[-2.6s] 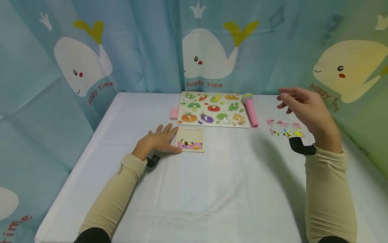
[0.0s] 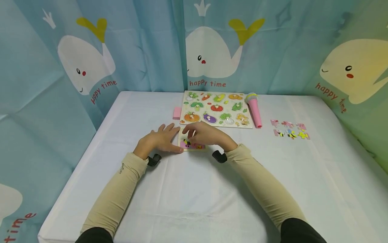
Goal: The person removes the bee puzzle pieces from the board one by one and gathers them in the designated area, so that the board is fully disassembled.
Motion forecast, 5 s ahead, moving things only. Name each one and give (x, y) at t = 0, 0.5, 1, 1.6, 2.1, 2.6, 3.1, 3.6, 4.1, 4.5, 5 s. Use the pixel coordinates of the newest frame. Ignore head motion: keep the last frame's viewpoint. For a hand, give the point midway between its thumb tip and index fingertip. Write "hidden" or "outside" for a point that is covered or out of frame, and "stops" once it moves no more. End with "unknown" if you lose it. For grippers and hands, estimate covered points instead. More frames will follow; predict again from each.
pink bee puzzle corner piece: (184, 144) (183, 144) (183, 144) (183, 145) (184, 144) (185, 144) (186, 142) (192, 142) (207, 140) (221, 136) (238, 132)
right hand: (194, 137) (191, 144) (190, 143) (190, 139) (192, 140) (193, 139) (195, 137) (200, 135) (214, 133) (227, 129) (245, 126)

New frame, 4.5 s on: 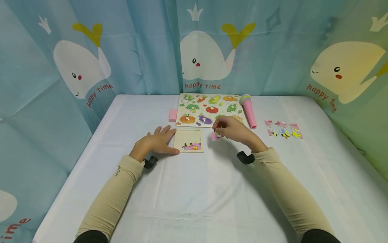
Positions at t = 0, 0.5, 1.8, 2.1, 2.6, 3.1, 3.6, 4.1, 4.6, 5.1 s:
pink bee puzzle corner piece: (216, 136) (233, 132) (271, 132) (275, 137) (277, 141) stops
right hand: (222, 130) (239, 126) (277, 126) (281, 132) (283, 136) (284, 135) (280, 129) (270, 122) (260, 115) (233, 115)

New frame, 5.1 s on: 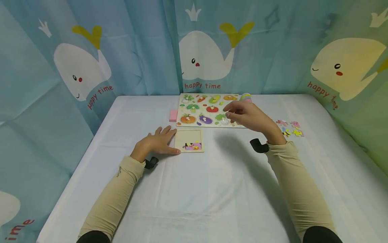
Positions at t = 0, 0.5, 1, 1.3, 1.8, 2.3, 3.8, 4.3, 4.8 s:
pink puzzle edge piece with black stripes: (189, 146) (189, 146) (189, 146) (189, 146) (189, 146) (189, 147) (188, 147) (193, 144) (205, 138)
right hand: (233, 114) (209, 126) (200, 137) (199, 141) (199, 142) (200, 144) (199, 143) (204, 140) (217, 134)

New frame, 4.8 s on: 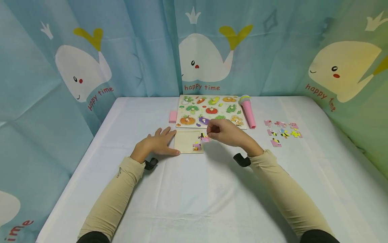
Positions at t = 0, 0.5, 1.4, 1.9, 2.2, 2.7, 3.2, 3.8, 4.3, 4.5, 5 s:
pink puzzle edge piece with black stripes: (204, 138) (216, 133) (245, 120) (268, 116) (279, 117) (289, 123) (292, 135) (289, 142) stops
right hand: (216, 135) (228, 130) (257, 118) (281, 113) (291, 114) (298, 121) (302, 134) (299, 140) (300, 140) (300, 140) (301, 128)

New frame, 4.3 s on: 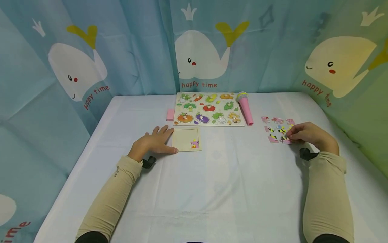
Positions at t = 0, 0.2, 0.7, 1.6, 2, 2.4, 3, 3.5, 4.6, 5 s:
right hand: (297, 137) (297, 136) (298, 124) (295, 105) (293, 97) (281, 95) (258, 100) (238, 109) (202, 140) (199, 145)

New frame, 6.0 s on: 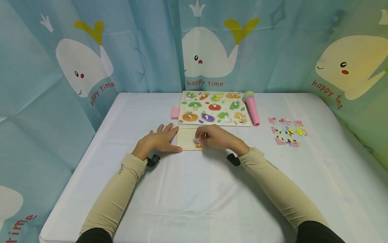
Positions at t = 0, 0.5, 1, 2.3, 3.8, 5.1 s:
pink puzzle corner piece with orange honey pot: (199, 143) (203, 141) (214, 135) (255, 108) (305, 121) (310, 144)
right hand: (207, 140) (212, 136) (223, 131) (266, 104) (314, 116) (319, 140)

